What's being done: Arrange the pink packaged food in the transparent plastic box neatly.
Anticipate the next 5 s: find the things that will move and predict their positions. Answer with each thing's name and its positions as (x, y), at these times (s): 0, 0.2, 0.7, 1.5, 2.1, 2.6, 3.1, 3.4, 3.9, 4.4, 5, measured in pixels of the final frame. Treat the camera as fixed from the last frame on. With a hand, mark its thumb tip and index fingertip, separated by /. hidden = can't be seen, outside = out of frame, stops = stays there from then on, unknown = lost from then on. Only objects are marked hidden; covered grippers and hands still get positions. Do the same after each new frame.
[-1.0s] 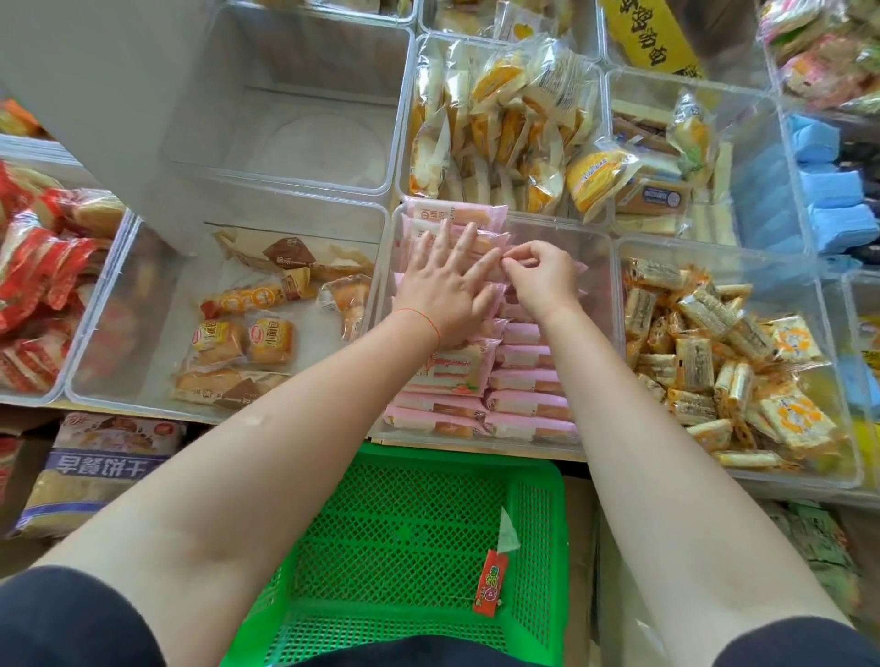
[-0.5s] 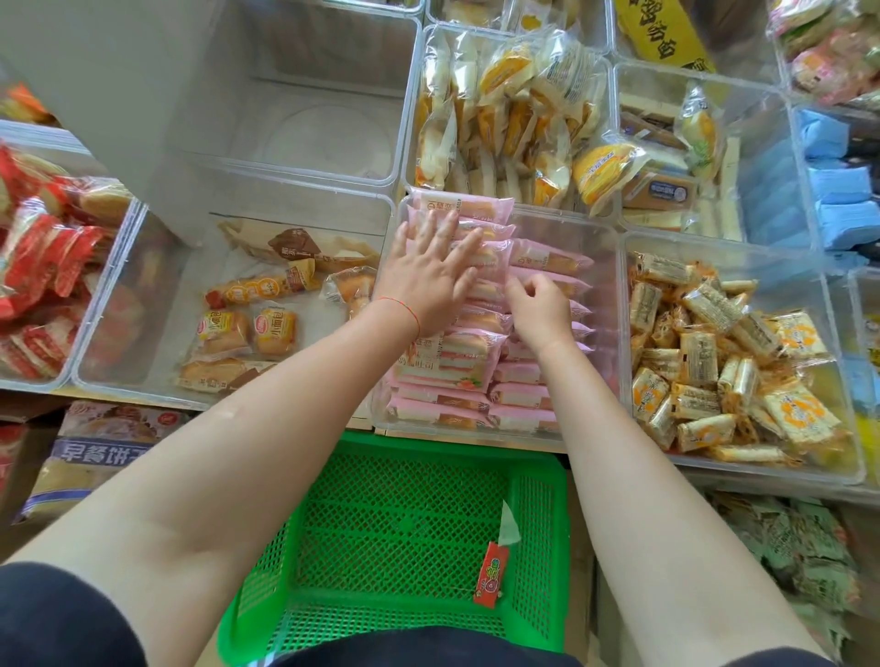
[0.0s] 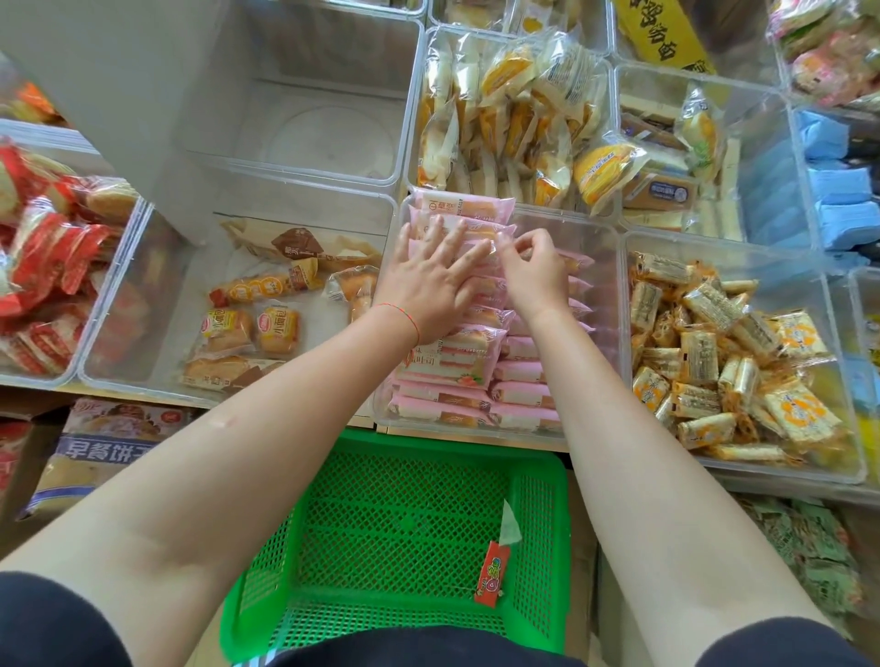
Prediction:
left hand: (480, 272)/(488, 233) (477, 280)/(482, 238) (455, 264)/(450, 221) (411, 310)/(390, 282) (451, 359)/(437, 307) (468, 384)/(472, 285) (474, 363)/(472, 261) (464, 366)/(489, 270) (485, 368)/(474, 251) (484, 372)/(485, 255) (489, 358)/(460, 244)
right hand: (504, 232)/(511, 253) (508, 246)/(508, 267) (520, 249)/(514, 269) (502, 319)/(503, 315) (445, 348)/(487, 284) (485, 264)/(488, 236) (497, 277)/(501, 275) (510, 259)/(510, 250) (495, 254)/(487, 254) (506, 237)/(497, 226) (491, 228)/(505, 190)

